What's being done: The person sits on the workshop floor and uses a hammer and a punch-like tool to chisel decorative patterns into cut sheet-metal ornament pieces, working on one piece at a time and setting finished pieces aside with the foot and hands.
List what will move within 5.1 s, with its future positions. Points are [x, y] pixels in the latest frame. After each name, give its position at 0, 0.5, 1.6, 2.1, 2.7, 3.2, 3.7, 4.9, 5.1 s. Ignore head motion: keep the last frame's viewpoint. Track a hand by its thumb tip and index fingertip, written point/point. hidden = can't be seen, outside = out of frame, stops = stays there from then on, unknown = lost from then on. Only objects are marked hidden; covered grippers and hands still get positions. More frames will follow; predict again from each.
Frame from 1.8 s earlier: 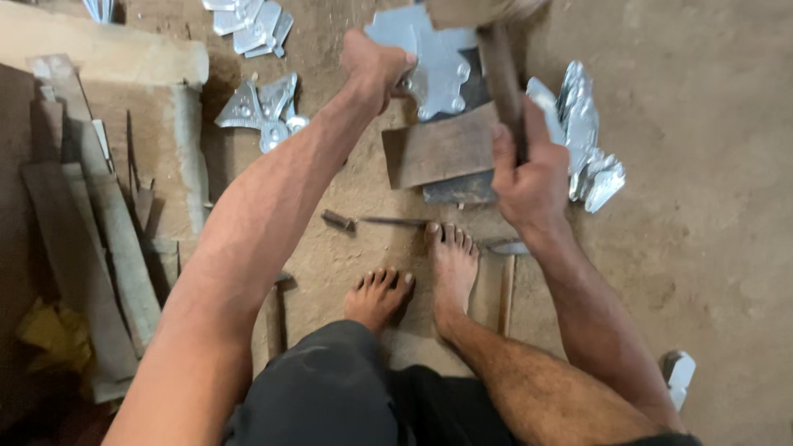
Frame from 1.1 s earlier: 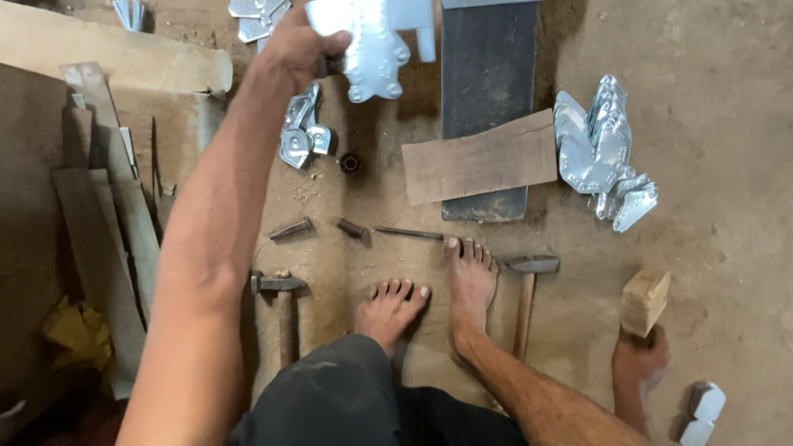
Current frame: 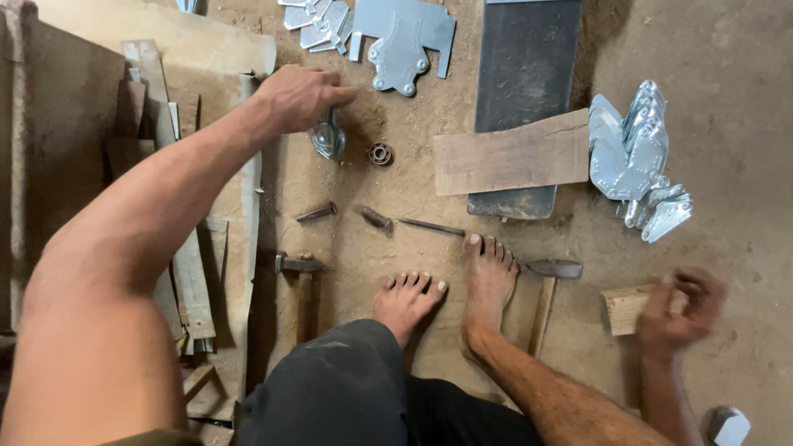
bunch of small shiny metal ornaments: [327, 129] [538, 172] [770, 248] [763, 254] stops
embossed sheet-metal plate with two prongs: hidden hidden hidden hidden [559, 124] [540, 169] [537, 151] [534, 169] [534, 167]
left hand: [332, 104]/[348, 99] [498, 185]/[481, 144] [519, 157]/[535, 109] unknown
right hand: [668, 281]/[679, 279] [524, 257]/[547, 206] [729, 232]/[755, 231] [540, 160]/[575, 119] [620, 177]/[652, 150] [576, 177]/[614, 147] [578, 158]/[590, 159] [578, 172]/[580, 175] [584, 175]/[585, 175]

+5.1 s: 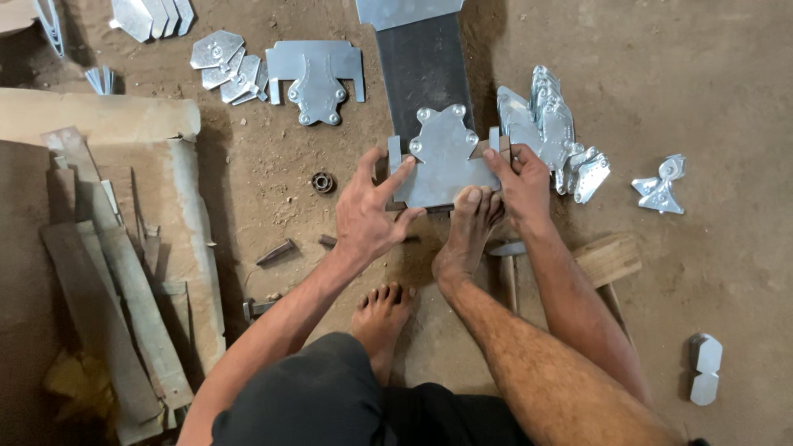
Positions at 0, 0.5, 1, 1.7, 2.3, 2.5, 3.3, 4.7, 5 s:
steel hammer with wooden handle: [507, 249] [509, 249] [579, 212] [501, 189] [518, 279] [518, 279] [518, 279] [548, 107] [498, 106]
long thin steel punch: hidden [399, 238] [393, 246] [351, 144] [332, 165] [320, 149] [388, 118] [426, 135] [429, 136]
left hand: [423, 216]/[410, 159] [380, 251]/[386, 232] [380, 257]/[379, 247] [363, 165]/[362, 140] [361, 179]/[342, 179] [348, 158]/[330, 159] [398, 141]/[405, 122] [413, 152]/[428, 131] [414, 156]/[430, 131]
right hand: [496, 156]/[498, 156] [458, 229]/[473, 201] [550, 247]/[548, 242] [509, 247]/[517, 243] [456, 223]/[476, 189] [458, 228]/[478, 195] [457, 207]/[466, 184] [526, 161]/[544, 174] [509, 169]/[524, 162]

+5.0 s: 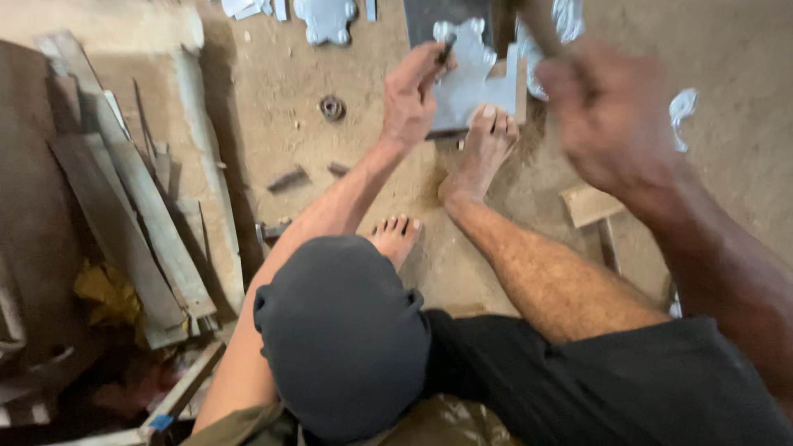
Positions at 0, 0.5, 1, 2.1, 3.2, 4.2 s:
steel hammer with wooden handle: [520, 15] [470, 22] [534, 34] [531, 40] [537, 50] [565, 53]
long thin steel punch: [444, 53] [446, 53] [451, 55] [458, 68] [464, 79] [467, 90]
left hand: [426, 77]/[445, 47] [430, 75]/[450, 50] [433, 75]/[454, 54] [434, 86]/[457, 67] [439, 92]/[461, 77] [437, 102]/[463, 90]
right hand: [532, 76]/[546, 72] [528, 80]/[547, 93] [545, 79]/[555, 80] [542, 101]/[558, 107] [550, 120]/[561, 125] [550, 127]/[562, 132]

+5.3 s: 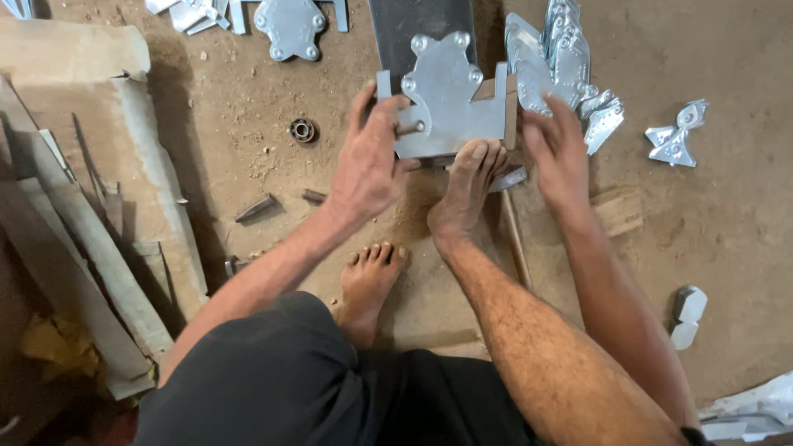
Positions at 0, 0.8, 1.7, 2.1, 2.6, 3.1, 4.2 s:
steel hammer with wooden handle: [506, 180] [506, 180] [506, 180] [506, 180] [509, 181] [576, 160] [462, 21]
long thin steel punch: [404, 129] hidden [400, 121] [381, 127] [387, 39] [415, 58] [429, 69]
brown rectangular backing strip: [486, 90] [479, 96] [475, 95] [471, 96] [468, 103] stops
left hand: [411, 160]/[402, 99] [395, 113]/[367, 72] [404, 156]/[391, 95] [403, 162]/[384, 108] [391, 65]/[397, 29] [402, 84]/[415, 55] [409, 91]/[427, 64]
right hand: [529, 136]/[543, 104] [513, 111]/[527, 82] [494, 97]/[500, 71] [485, 99]/[493, 68] [506, 200]/[520, 192] [583, 239]/[594, 223] [564, 154]/[581, 178]

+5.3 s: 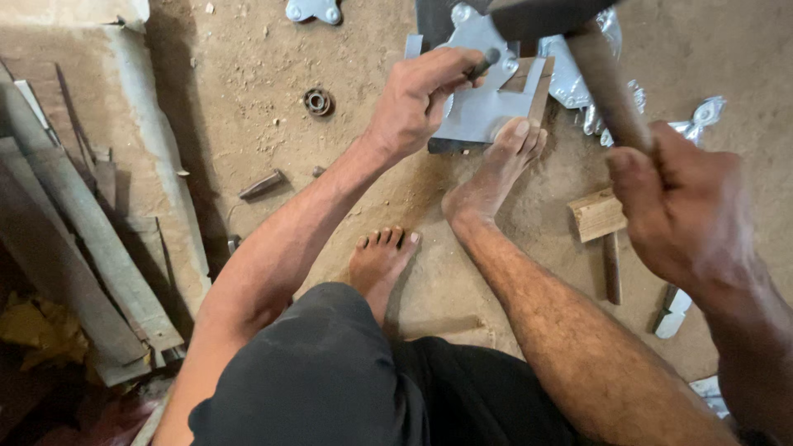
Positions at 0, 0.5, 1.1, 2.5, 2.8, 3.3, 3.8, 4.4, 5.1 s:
steel hammer with wooden handle: [555, 12] [553, 30] [565, 54] [518, 177] [518, 190] [584, 180] [605, 65] [668, 67] [592, 84]
long thin steel punch: [481, 67] [484, 80] [485, 99] [396, 103] [421, 19] [509, 49] [509, 66] [517, 73] [512, 80]
left hand: [453, 80]/[479, 59] [451, 88]/[480, 71] [445, 99]/[480, 87] [417, 152]/[391, 95] [431, 37]/[431, 10] [475, 63]/[509, 47] [472, 72]/[520, 56] [464, 80]/[515, 66] [460, 79]/[513, 70]
right hand: [616, 159]/[626, 183] [602, 165]/[622, 191] [614, 197]/[616, 217] [537, 88]/[548, 61] [520, 202]/[537, 189] [568, 225]/[569, 230] [645, 182]/[626, 201] [624, 171]/[611, 195] [599, 185]/[594, 201]

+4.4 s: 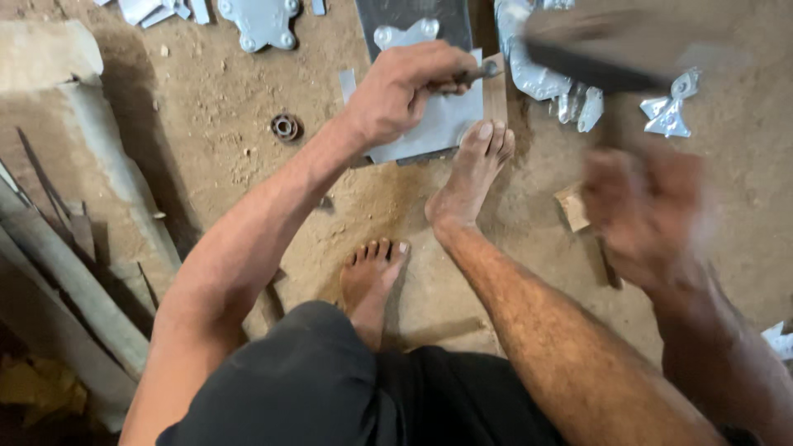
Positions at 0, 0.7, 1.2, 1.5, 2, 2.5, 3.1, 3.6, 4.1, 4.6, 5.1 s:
steel hammer with wooden handle: [613, 56] [546, 79] [655, 108] [531, 87] [663, 129] [541, 144] [525, 106] [658, 159] [655, 120] [554, 106] [539, 135]
long thin steel punch: [475, 74] [471, 81] [472, 89] [463, 90] [473, 102] [444, 70] [453, 105] [463, 105] [466, 113] [464, 109] [443, 43]
left hand: [424, 87]/[471, 68] [420, 87]/[470, 72] [423, 95]/[470, 79] [421, 98]/[467, 81] [428, 107]/[469, 93] [428, 86]/[451, 70] [423, 110]/[458, 89] [429, 118]/[461, 99] [425, 124]/[464, 106] [434, 109]/[460, 90] [429, 60]/[447, 52]
right hand: [592, 161]/[585, 185] [571, 176]/[572, 191] [619, 169]/[595, 201] [600, 183]/[582, 193] [595, 182]/[578, 217] [546, 192]/[532, 204] [591, 203]/[576, 203] [577, 176]/[571, 163] [593, 182]/[557, 201] [559, 185]/[547, 215] [538, 196]/[531, 226]

